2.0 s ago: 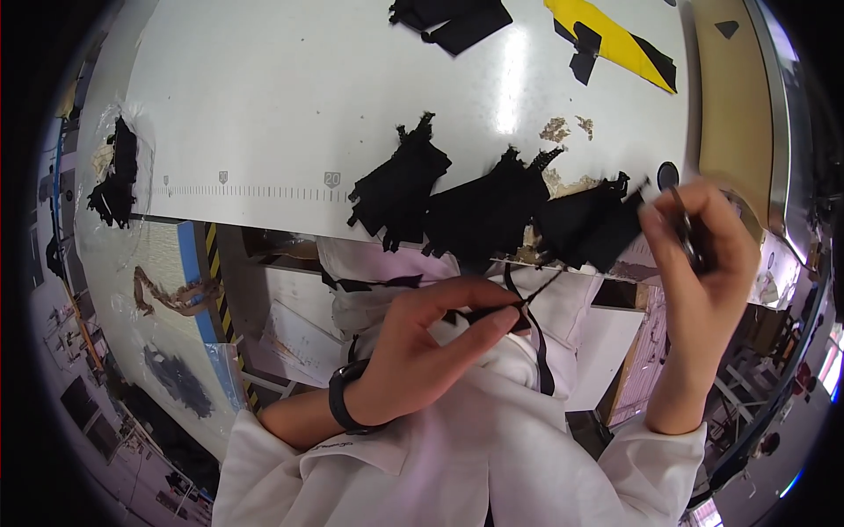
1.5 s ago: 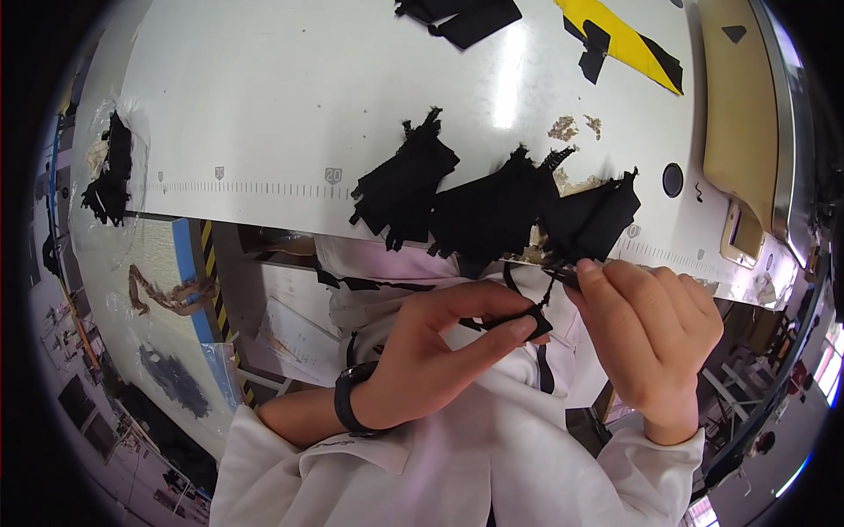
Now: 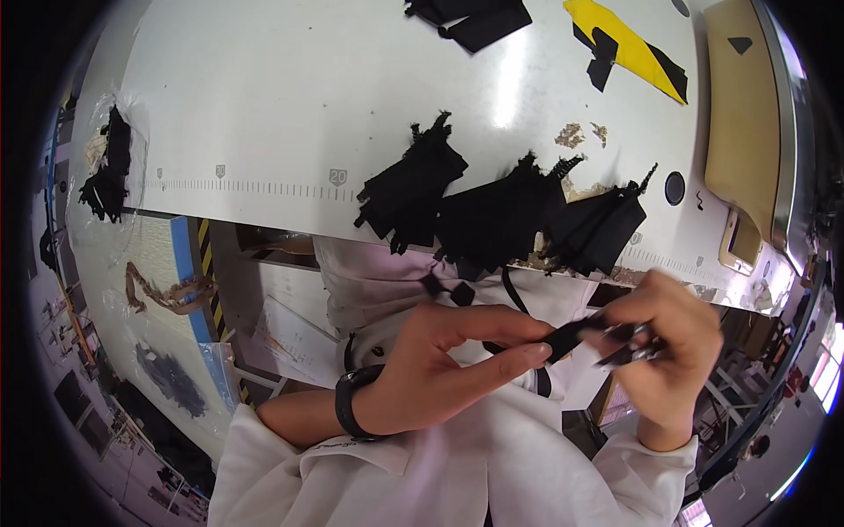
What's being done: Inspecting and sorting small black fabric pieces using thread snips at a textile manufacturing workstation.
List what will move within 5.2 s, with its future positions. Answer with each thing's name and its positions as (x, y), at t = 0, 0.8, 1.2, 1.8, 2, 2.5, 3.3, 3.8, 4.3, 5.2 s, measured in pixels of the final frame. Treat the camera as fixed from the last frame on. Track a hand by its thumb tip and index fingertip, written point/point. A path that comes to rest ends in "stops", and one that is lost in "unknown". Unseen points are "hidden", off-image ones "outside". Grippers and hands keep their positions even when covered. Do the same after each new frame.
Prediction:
metal thread snips: (633, 350) (651, 325) (697, 229) (639, 352) (697, 316) (611, 317) (684, 241) (668, 191) (674, 196) (674, 196)
chain of black fabric pieces: (554, 343) (553, 329) (542, 318) (554, 337) (547, 334) (547, 320) (569, 292) hidden hidden hidden
main stack of black fabric pieces: (596, 229) (596, 229) (596, 229) (596, 229) (596, 229) (596, 229) (596, 229) (596, 229) (569, 266) (263, 171)
left hand: (533, 354)/(547, 334) (536, 346)/(547, 338) (526, 332)/(541, 319) (536, 348)/(552, 335) (536, 348)/(550, 340) (527, 332)/(547, 319) (540, 347)/(562, 326) (548, 346)/(553, 316) (571, 338)/(565, 277) (289, 191)/(264, 149)
right hand: (600, 347)/(610, 310) (600, 312)/(639, 272) (660, 223)/(679, 215) (594, 347)/(622, 314) (636, 311)/(652, 287) (624, 317)/(639, 300) (636, 257)/(659, 242) (660, 203)/(687, 172) (583, 280)/(582, 238) (317, 193)/(252, 134)

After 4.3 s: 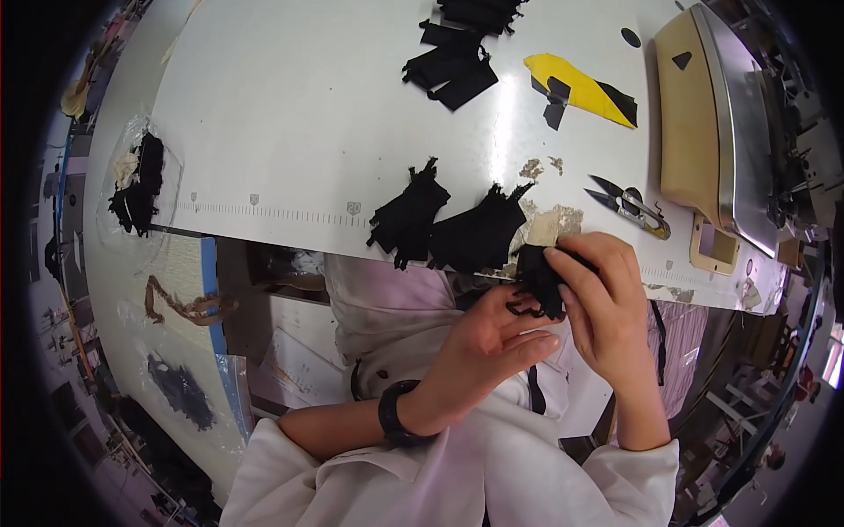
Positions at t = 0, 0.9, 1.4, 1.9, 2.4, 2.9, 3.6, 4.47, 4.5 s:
main stack of black fabric pieces: (543, 277) (292, 200) (309, 189) (309, 191) (460, 364) (498, 345) (327, 176) (320, 157) (321, 157)
wide stack of black fabric pieces: (477, 233) (477, 233) (477, 233) (477, 233) (508, 238) (520, 234) (315, 129) hidden hidden
left hand: (552, 339)/(545, 290) (314, 219)/(296, 182) (331, 216)/(280, 145) (308, 216)/(292, 179) (445, 383)/(454, 342) (479, 363)/(494, 322) (328, 203)/(298, 155) (340, 193)/(293, 115) (340, 191)/(295, 113)
right hand: (560, 291)/(553, 252) (340, 217)/(292, 168) (362, 213)/(326, 173) (521, 255)/(513, 204) (530, 262)/(535, 226) (534, 262)/(544, 232) (344, 142)/(312, 121) (362, 186)/(292, 104) (358, 186)/(293, 103)

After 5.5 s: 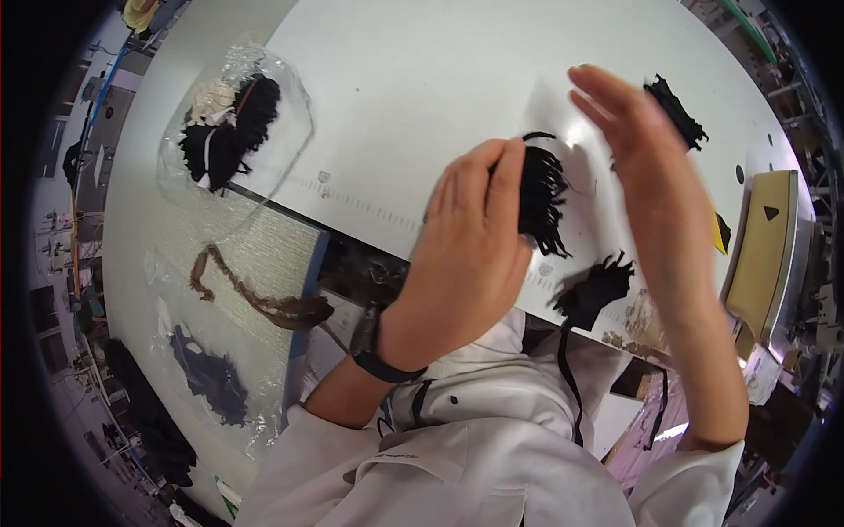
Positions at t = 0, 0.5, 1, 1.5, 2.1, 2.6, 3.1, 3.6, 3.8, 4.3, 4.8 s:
main stack of black fabric pieces: (534, 195) (520, 191) (518, 194) (553, 253) (537, 221) (551, 220) (549, 225) (553, 227) (547, 230) (531, 218) (551, 193)
small stack of black fabric pieces: (593, 291) (594, 302) (608, 320) (574, 179) hidden hidden hidden hidden hidden hidden hidden
left hand: (510, 237)/(512, 143) (497, 232)/(505, 144) (496, 231)/(510, 150) (526, 278)/(559, 218) (532, 261)/(533, 137) (527, 267)/(537, 147) (516, 261)/(547, 161) (522, 256)/(552, 149) (523, 261)/(549, 150) (520, 200)/(511, 106) (559, 212)/(521, 121)
right hand: (643, 117)/(588, 91) (610, 312)/(610, 290) (614, 325)/(621, 303) (592, 190)/(588, 164) (518, 262)/(555, 151) (659, 208)/(616, 147) (654, 176)/(575, 121) (556, 287)/(582, 173) (552, 279)/(566, 193) (536, 267)/(545, 160) (540, 250)/(562, 145)

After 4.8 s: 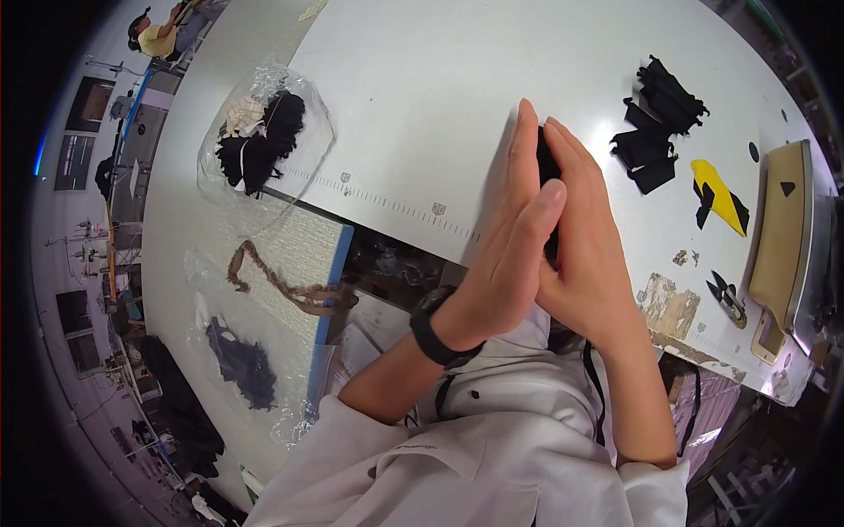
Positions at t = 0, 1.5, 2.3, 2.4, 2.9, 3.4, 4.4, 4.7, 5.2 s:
main stack of black fabric pieces: (547, 178) (554, 206) (600, 260) (606, 263) (631, 270) (624, 277) (622, 273) (622, 272) (622, 266)
loose pile of black fabric pieces: (645, 155) (645, 155) (645, 155) (648, 156) (654, 176) (654, 205) hidden hidden hidden
pair of black fabric pieces: hidden hidden hidden hidden (658, 158) (658, 158) (658, 158) (648, 182) (629, 213)
left hand: (547, 191)/(516, 115) (543, 247)/(558, 156) (573, 294)/(609, 229) (580, 297)/(616, 233) (604, 307)/(640, 248) (598, 317)/(631, 253) (603, 318)/(633, 254) (603, 318)/(633, 254) (600, 311)/(638, 244)
right hand: (546, 236)/(553, 133) (599, 268)/(624, 201) (679, 176)/(668, 130) (668, 175)/(654, 128) (658, 195)/(666, 178) (652, 227)/(663, 199) (684, 179)/(693, 160) (658, 199)/(670, 172) (649, 233)/(651, 209)

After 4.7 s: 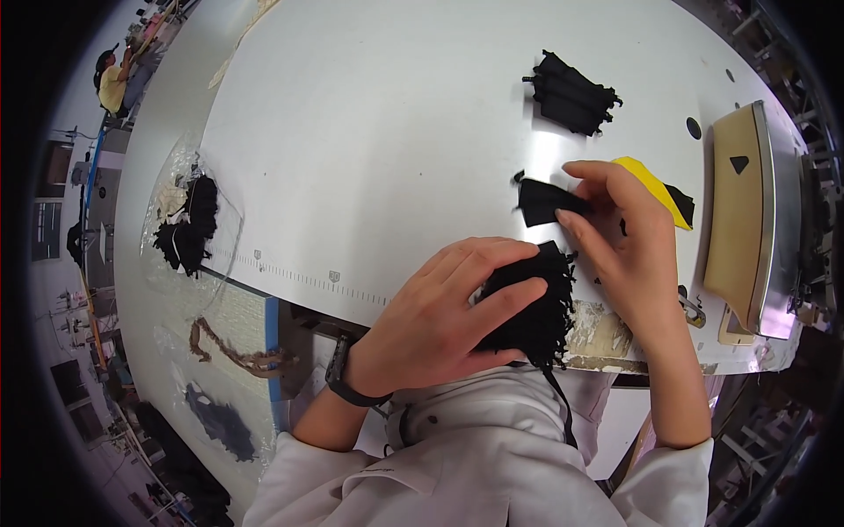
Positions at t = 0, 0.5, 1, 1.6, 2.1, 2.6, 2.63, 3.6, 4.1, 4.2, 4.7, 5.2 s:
main stack of black fabric pieces: (533, 306) (530, 300) (533, 303) (536, 300) (532, 305) (522, 293) (522, 294) (508, 281) (524, 276) (522, 275) stops
pair of black fabric pieces: (551, 202) (526, 246) hidden hidden hidden hidden hidden hidden hidden hidden hidden hidden
thick pile of black fabric pieces: (572, 94) (572, 94) (569, 109) (559, 163) (565, 189) (514, 224) (515, 225) hidden hidden hidden hidden hidden
small bunch of black fabric pieces: hidden hidden hidden hidden (603, 134) (603, 134) (603, 134) (603, 134) (603, 132) (591, 125) (506, 182) hidden
left hand: (520, 353)/(540, 286) (517, 347)/(541, 277) (515, 348)/(542, 285) (515, 351)/(545, 286) (516, 357)/(542, 294) (514, 345)/(533, 285) (514, 343)/(533, 285) (522, 336)/(524, 252) (514, 337)/(538, 265) (512, 338)/(537, 268) (516, 343)/(542, 273) (522, 339)/(539, 267)
right hand: (570, 215)/(580, 182) (558, 258)/(556, 233) (570, 124)/(581, 84) (561, 183)/(567, 136) (557, 214)/(573, 178) (550, 241)/(534, 199) (549, 240)/(532, 199) (534, 311)/(514, 216) (626, 139)/(638, 135) (602, 136)/(622, 134) (545, 197)/(530, 176) (537, 243)/(524, 186)

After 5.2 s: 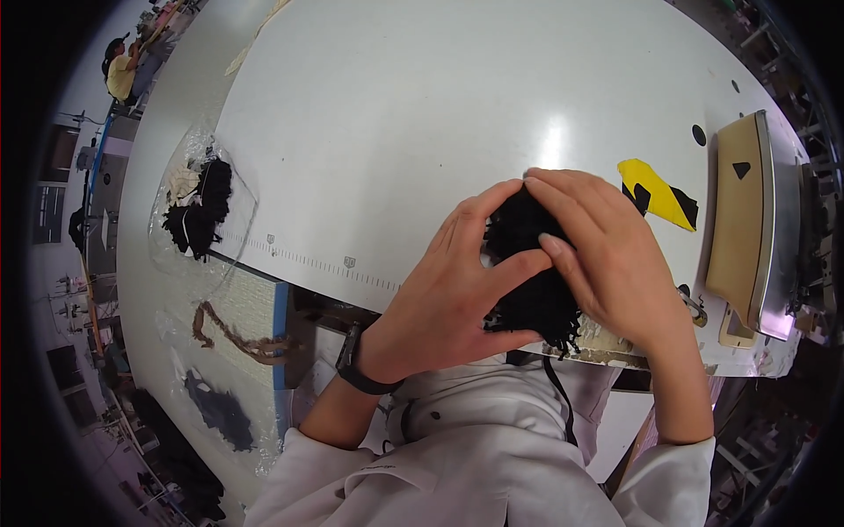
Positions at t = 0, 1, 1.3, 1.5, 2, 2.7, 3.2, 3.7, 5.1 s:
main stack of black fabric pieces: (530, 266) (529, 259) (516, 258) (504, 253) (484, 237) (521, 233) (523, 238) (528, 231) (528, 228)
pale fabric tie strip: hidden hidden hidden (790, 380) (758, 356) (570, 336) (569, 338) (569, 344) (566, 332)
left hand: (532, 331)/(552, 259) (521, 320)/(540, 254) (511, 311)/(534, 250) (486, 306)/(502, 246) (478, 283)/(486, 230) (522, 291)/(524, 226) (521, 302)/(529, 228) (516, 286)/(520, 234) (519, 285)/(519, 224)
right hand: (551, 236)/(541, 181) (543, 335)/(558, 292) (549, 338)/(571, 290) (662, 366)/(692, 348) (751, 353)/(752, 356) (558, 308)/(575, 305) (562, 310)/(588, 286) (557, 331)/(579, 323) (556, 319)/(567, 319)

